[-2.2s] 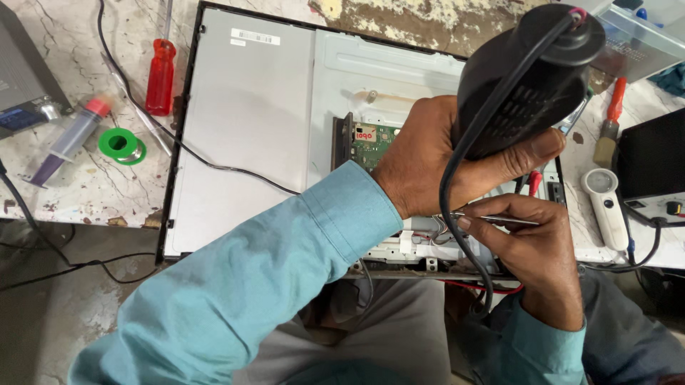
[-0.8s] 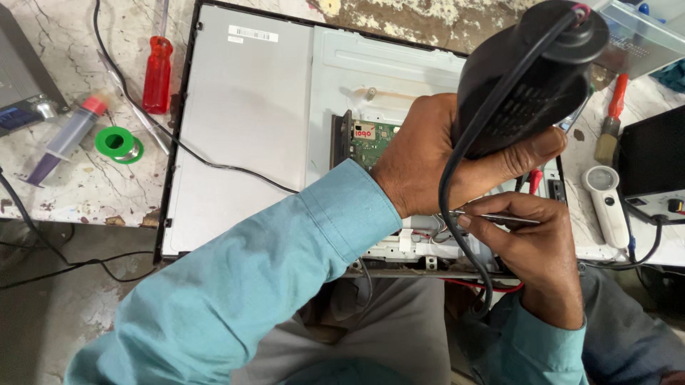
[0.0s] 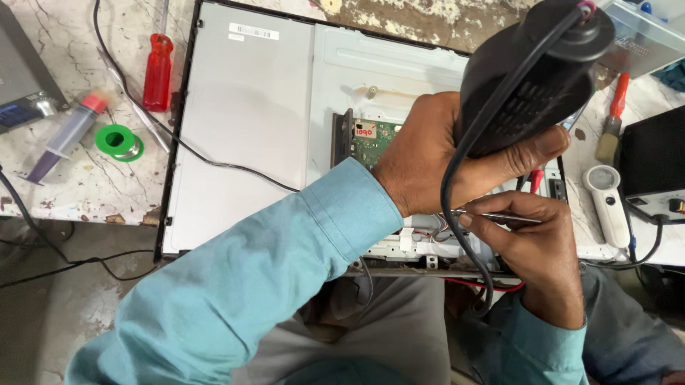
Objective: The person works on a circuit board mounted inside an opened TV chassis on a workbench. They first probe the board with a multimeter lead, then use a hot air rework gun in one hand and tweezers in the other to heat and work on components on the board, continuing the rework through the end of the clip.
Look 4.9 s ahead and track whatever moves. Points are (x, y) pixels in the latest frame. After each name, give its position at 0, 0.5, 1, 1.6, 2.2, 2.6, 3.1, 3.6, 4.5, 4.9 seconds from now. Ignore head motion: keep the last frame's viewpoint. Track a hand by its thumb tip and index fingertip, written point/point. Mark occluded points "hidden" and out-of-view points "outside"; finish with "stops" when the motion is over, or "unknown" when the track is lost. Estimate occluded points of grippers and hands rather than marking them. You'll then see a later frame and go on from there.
black hot air rework gun: (526, 86) (526, 85) (526, 86) (527, 86) (527, 85) (527, 86) (515, 88) (455, 98) (487, 86) (484, 88)
left hand: (571, 154)/(535, 153) (569, 158)/(519, 168) (571, 156)/(521, 168) (570, 158)/(522, 166) (573, 156)/(531, 161) (568, 158)/(525, 163) (565, 154)/(533, 143) (513, 147)/(489, 150) (543, 142)/(497, 151) (542, 152)/(497, 155)

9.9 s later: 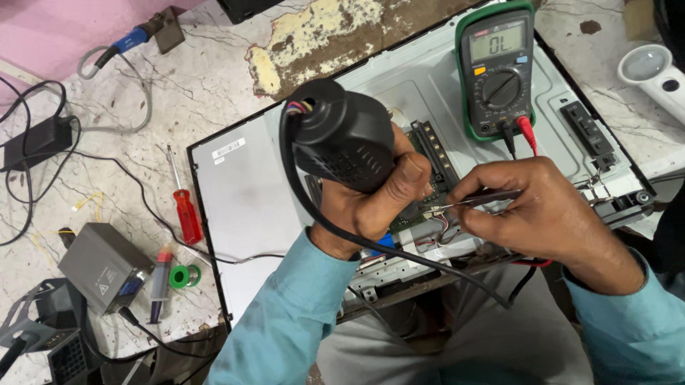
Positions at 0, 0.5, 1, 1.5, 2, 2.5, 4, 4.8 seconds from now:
black hot air rework gun: (345, 139) (369, 131) (386, 122) (391, 123) (380, 125) (384, 125) (388, 124) (398, 123)
metal tweezers: (478, 200) (486, 196) (488, 195) (490, 194) (490, 196) (493, 194) stops
left hand: (422, 167)/(415, 176) (438, 165)/(425, 153) (450, 165)/(443, 153) (449, 168)/(447, 153) (436, 172)/(437, 146) (433, 174)/(440, 156) (434, 173)/(446, 149) (445, 175)/(454, 150)
right hand: (462, 214)/(453, 204) (472, 213)/(462, 202) (474, 209)/(464, 200) (476, 210)/(466, 199) (476, 210)/(466, 201) (477, 209)/(465, 197) (477, 211)/(464, 195) (483, 209)/(470, 195)

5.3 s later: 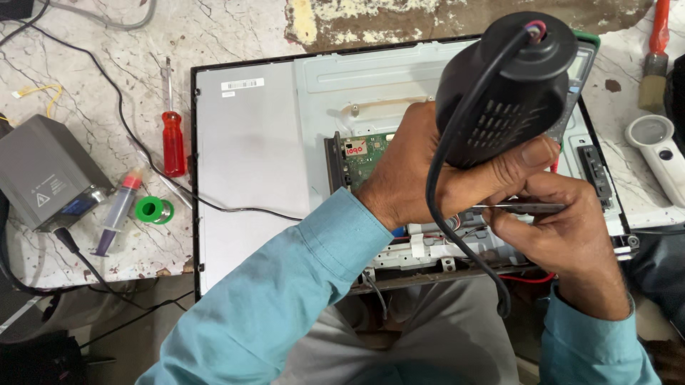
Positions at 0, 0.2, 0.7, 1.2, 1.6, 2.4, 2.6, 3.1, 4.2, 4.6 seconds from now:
metal tweezers: (517, 207) (517, 208) (514, 207) (523, 202) (550, 183) (542, 192) (553, 189) (541, 197) (514, 192) (516, 193)
right hand: (498, 217)/(490, 202) (499, 218)/(490, 202) (495, 220)/(485, 198) (500, 212)/(495, 198) (520, 194)/(520, 181) (505, 190)/(511, 173) (512, 176)/(511, 154) (540, 163)/(521, 161) (488, 203)/(486, 181) (489, 203)/(492, 183)

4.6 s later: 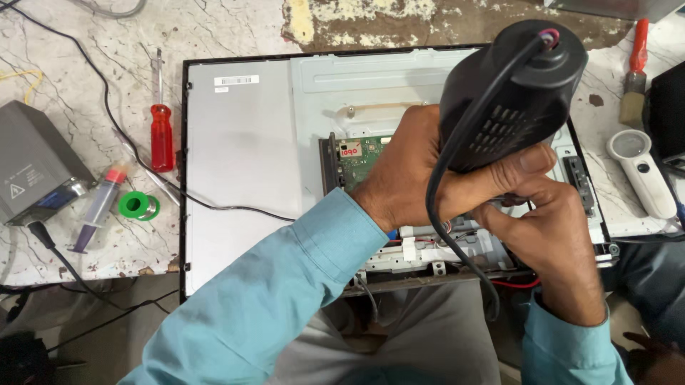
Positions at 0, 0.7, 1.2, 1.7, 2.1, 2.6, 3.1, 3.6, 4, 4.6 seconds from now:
left hand: (548, 170)/(537, 149) (549, 173)/(536, 159) (548, 175)/(535, 155) (546, 174)/(535, 150) (549, 175)/(535, 156) (548, 179)/(528, 162) (550, 177)/(532, 160) (550, 175)/(534, 153) (548, 180)/(531, 160) (545, 177)/(530, 158)

